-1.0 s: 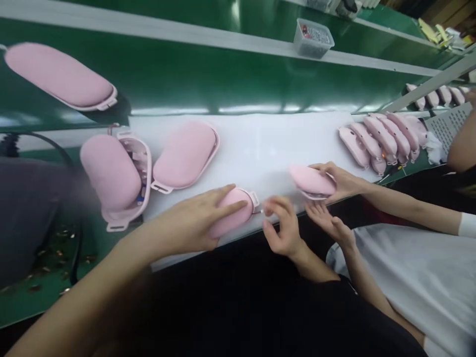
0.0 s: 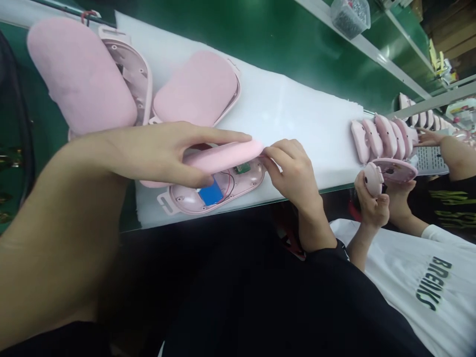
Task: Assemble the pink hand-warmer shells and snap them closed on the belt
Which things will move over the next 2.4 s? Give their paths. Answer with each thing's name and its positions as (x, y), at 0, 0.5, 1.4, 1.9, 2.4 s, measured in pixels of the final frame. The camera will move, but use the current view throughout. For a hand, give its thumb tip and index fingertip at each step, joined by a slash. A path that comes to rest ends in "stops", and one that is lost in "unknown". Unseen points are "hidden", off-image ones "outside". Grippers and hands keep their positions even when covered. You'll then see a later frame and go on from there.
left hand: (222, 177)/(243, 140) (221, 171)/(242, 136) (225, 164)/(243, 139) (234, 162)/(246, 137) (229, 162)/(244, 124)
right hand: (262, 158)/(257, 158) (245, 161)/(238, 166) (246, 158)/(242, 162) (250, 157)/(253, 166) (240, 162)/(243, 155)

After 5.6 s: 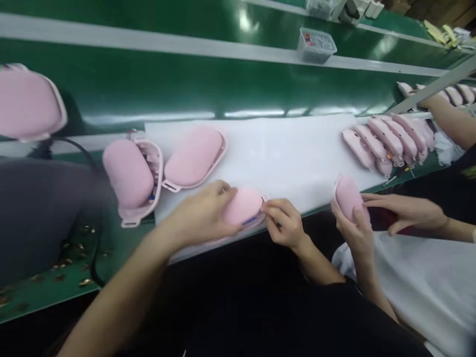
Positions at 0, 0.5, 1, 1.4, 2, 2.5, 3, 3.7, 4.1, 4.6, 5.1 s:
pink hand-warmer shell: (237, 210) (216, 213) (216, 208) (215, 210) (215, 208) (210, 210) (214, 210) (217, 208) (218, 207) (222, 206) (219, 214)
right hand: (269, 219)/(258, 210) (222, 225)/(220, 219) (204, 217)/(215, 228) (226, 211)/(223, 211) (221, 221)/(216, 224) (209, 225)/(214, 228) (222, 226)/(221, 229) (218, 219)/(220, 222) (217, 220)/(225, 227) (217, 216)/(221, 218) (229, 227)/(222, 232)

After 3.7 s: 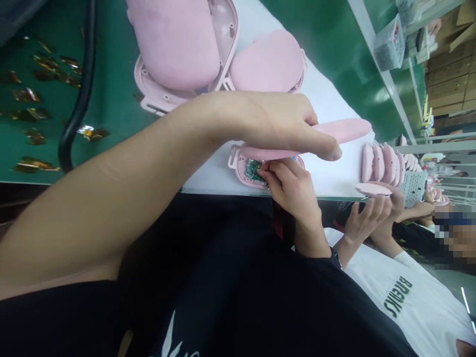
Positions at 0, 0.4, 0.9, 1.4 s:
left hand: (328, 157)/(299, 151) (332, 160)/(299, 152) (318, 162)/(299, 150) (319, 147)/(270, 152)
right hand: (264, 169)/(261, 172) (261, 170)/(264, 180) (265, 165)/(261, 169) (265, 182)/(262, 184)

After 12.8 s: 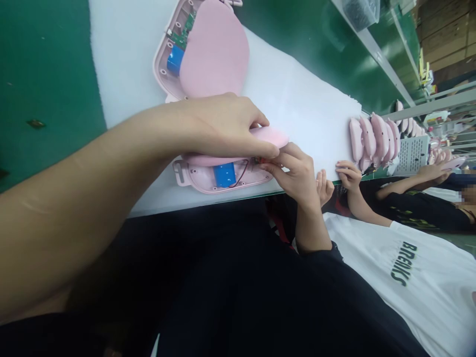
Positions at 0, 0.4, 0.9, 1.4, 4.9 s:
pink hand-warmer shell: hidden outside outside outside (243, 161)
left hand: (273, 150)/(263, 131) (272, 154)/(261, 138) (271, 157)/(259, 134) (273, 160)/(258, 142) (294, 143)/(241, 153)
right hand: (260, 163)/(258, 163) (258, 156)/(262, 164) (265, 158)/(268, 169) (267, 159)/(264, 165) (241, 165)/(228, 167)

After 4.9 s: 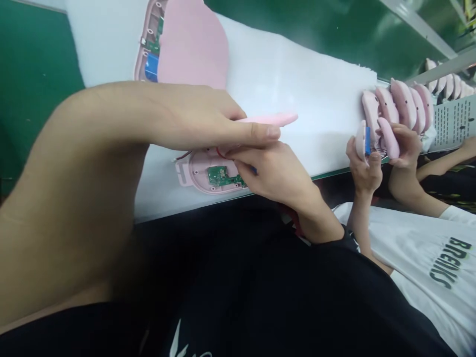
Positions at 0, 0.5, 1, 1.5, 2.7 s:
left hand: (279, 127)/(233, 148) (279, 126)/(228, 152) (292, 125)/(225, 157) (293, 136)/(233, 156) (294, 142)/(230, 159)
right hand: (232, 159)/(222, 163) (223, 164)/(222, 164) (225, 168)/(227, 157) (227, 169)/(228, 168) (228, 167)/(223, 170)

